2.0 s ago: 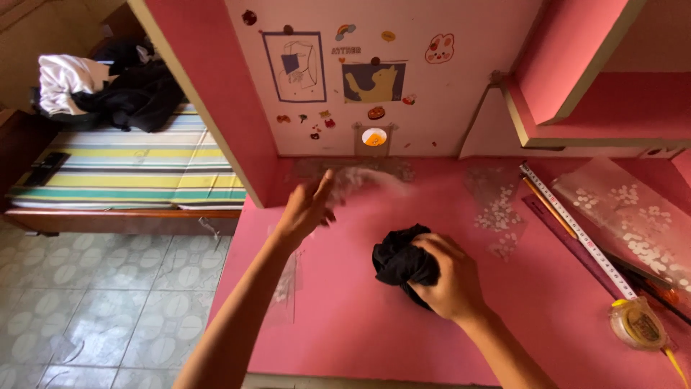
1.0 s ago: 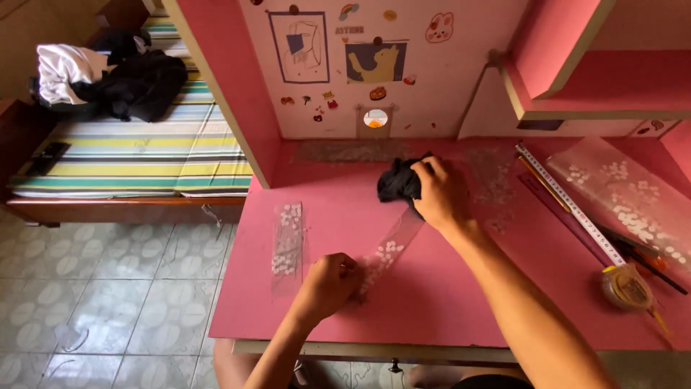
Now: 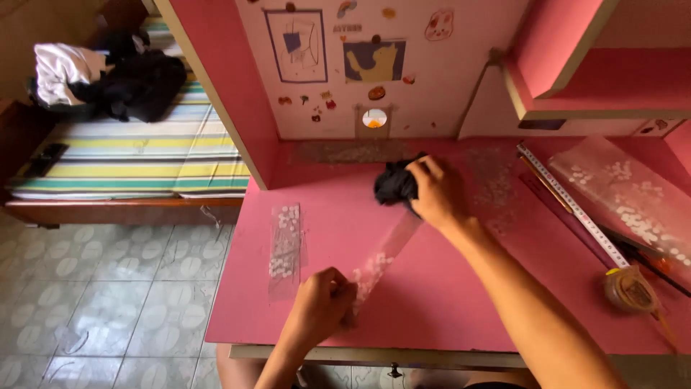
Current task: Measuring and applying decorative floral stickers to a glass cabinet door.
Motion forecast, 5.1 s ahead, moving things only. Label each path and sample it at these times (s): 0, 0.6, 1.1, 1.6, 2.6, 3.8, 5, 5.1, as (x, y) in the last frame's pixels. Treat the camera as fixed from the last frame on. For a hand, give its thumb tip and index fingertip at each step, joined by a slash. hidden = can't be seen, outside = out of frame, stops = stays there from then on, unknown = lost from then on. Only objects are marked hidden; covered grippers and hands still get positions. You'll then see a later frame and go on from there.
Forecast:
black cloth: (398, 183) (384, 208) (404, 322) (444, 316) (420, 246) (388, 320) (375, 207) (385, 184)
long clear floral sticker strip: (380, 261) (297, 298) (319, 218) (338, 218) (362, 204) (379, 227) (381, 253) (384, 247)
left hand: (348, 293)/(346, 300) (289, 291)/(298, 271) (366, 245)/(352, 195) (352, 196)/(350, 190) (357, 173)/(370, 177) (365, 184)/(369, 192) (366, 303)/(371, 311) (360, 306)/(369, 313)
right hand: (415, 190)/(408, 170) (389, 223)/(380, 203) (414, 339)/(400, 309) (460, 332)/(440, 301) (428, 256)/(415, 220) (396, 334)/(387, 313) (388, 211)/(381, 194) (402, 192)/(392, 170)

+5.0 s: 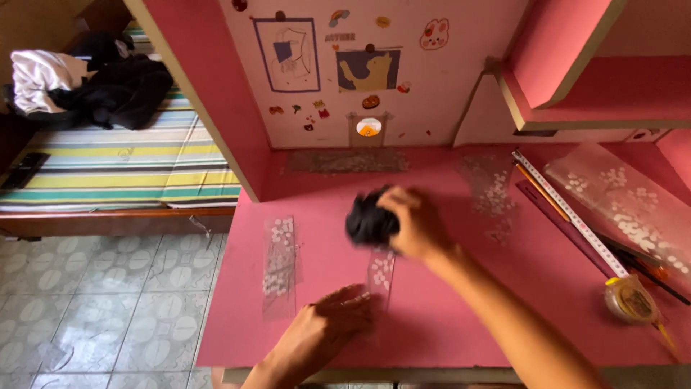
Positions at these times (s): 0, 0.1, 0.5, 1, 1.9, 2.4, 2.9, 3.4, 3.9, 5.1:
black cloth: (373, 220) (382, 195) (359, 272) (434, 197) (384, 308) (367, 258) (432, 370) (433, 264) stops
long clear floral sticker strip: (381, 270) (383, 264) (400, 227) (381, 276) (375, 235) (375, 240) (374, 246) (278, 283) stops
left hand: (367, 324)/(372, 332) (361, 328)/(370, 334) (359, 344)/(374, 347) outside/(415, 360) (365, 209)/(370, 199) (355, 212)/(362, 196) (356, 203)/(363, 195) (259, 210)/(266, 203) (285, 206)/(295, 186) (309, 174)/(343, 182)
right hand: (386, 224)/(379, 208) (399, 204)/(389, 182) (353, 307)/(360, 255) (429, 202)/(441, 189) (394, 320)/(380, 301) (388, 272)/(366, 249) (446, 384)/(418, 347) (440, 276)/(430, 249) (439, 275)/(432, 247) (440, 271)/(434, 244)

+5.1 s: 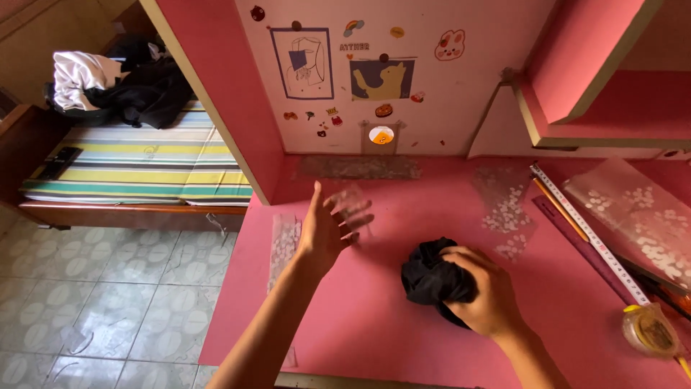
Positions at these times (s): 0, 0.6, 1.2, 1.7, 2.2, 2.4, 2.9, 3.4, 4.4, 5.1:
black cloth: (436, 278) (380, 261) (387, 285) (395, 275) (454, 317) (451, 316) (436, 266) (412, 289) (476, 315) (412, 385)
short clear floral sticker piece: (352, 210) (385, 295) hidden hidden (368, 252) (366, 232) (424, 298) (420, 295) (411, 289) (408, 280)
left hand: (318, 182)/(352, 191) (370, 245)/(372, 248) (379, 237)/(382, 234) (387, 235)/(381, 234) (370, 261)/(364, 237) (377, 255)/(373, 237) (399, 263)/(395, 241) (396, 257)/(396, 249) (388, 258)/(394, 246) (374, 288)/(389, 291)
right hand: (446, 287)/(441, 259) (400, 280)/(387, 250) (374, 302)/(383, 283) (381, 289)/(378, 273) (456, 319)/(446, 292) (450, 321)/(442, 296) (435, 266)/(434, 247) (406, 306)/(407, 287) (479, 319)/(471, 293) (406, 378)/(381, 348)

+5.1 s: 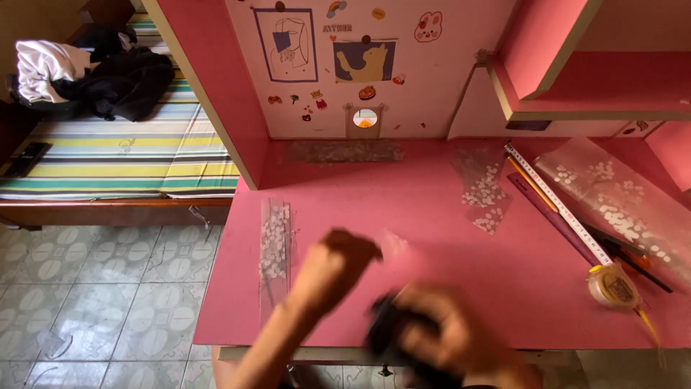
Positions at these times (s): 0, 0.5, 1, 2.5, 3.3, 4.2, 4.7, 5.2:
black cloth: (403, 337) (367, 229) (369, 224) (375, 254) (399, 263) (397, 257) (399, 259) (366, 241)
short clear floral sticker piece: (395, 249) hidden hidden hidden (278, 237) (275, 230) stops
left hand: (363, 258)/(378, 260) (370, 279)/(383, 278) (367, 275)/(377, 276) (370, 210)/(377, 205) (284, 223)/(284, 214) (335, 149)/(336, 158) (329, 146)/(341, 187) (373, 267)/(362, 246)
right hand: (397, 330)/(373, 309) (377, 245)/(381, 216) (374, 232)/(377, 206) (368, 257)/(363, 238) (401, 267)/(398, 244) (401, 264)/(402, 241) (401, 265)/(399, 238) (378, 256)/(375, 229)

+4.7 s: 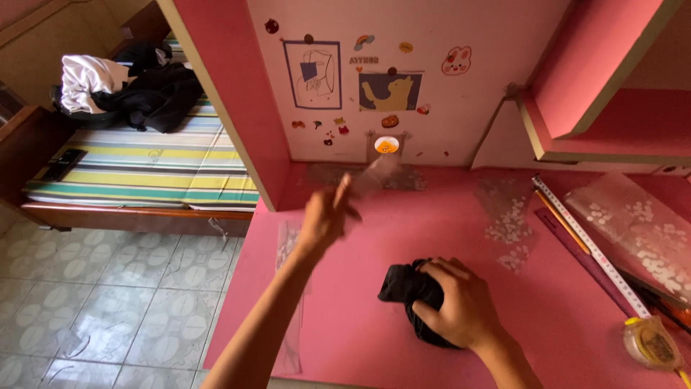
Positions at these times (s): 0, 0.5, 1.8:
black cloth: (416, 295) (382, 275) (413, 248)
small translucent floral sticker piece: (374, 176) hidden (354, 249)
left hand: (349, 176)/(359, 218) (389, 302)/(378, 277) (360, 287)/(352, 269)
right hand: (418, 302)/(417, 273) (394, 291)/(392, 263) (396, 266)/(403, 231)

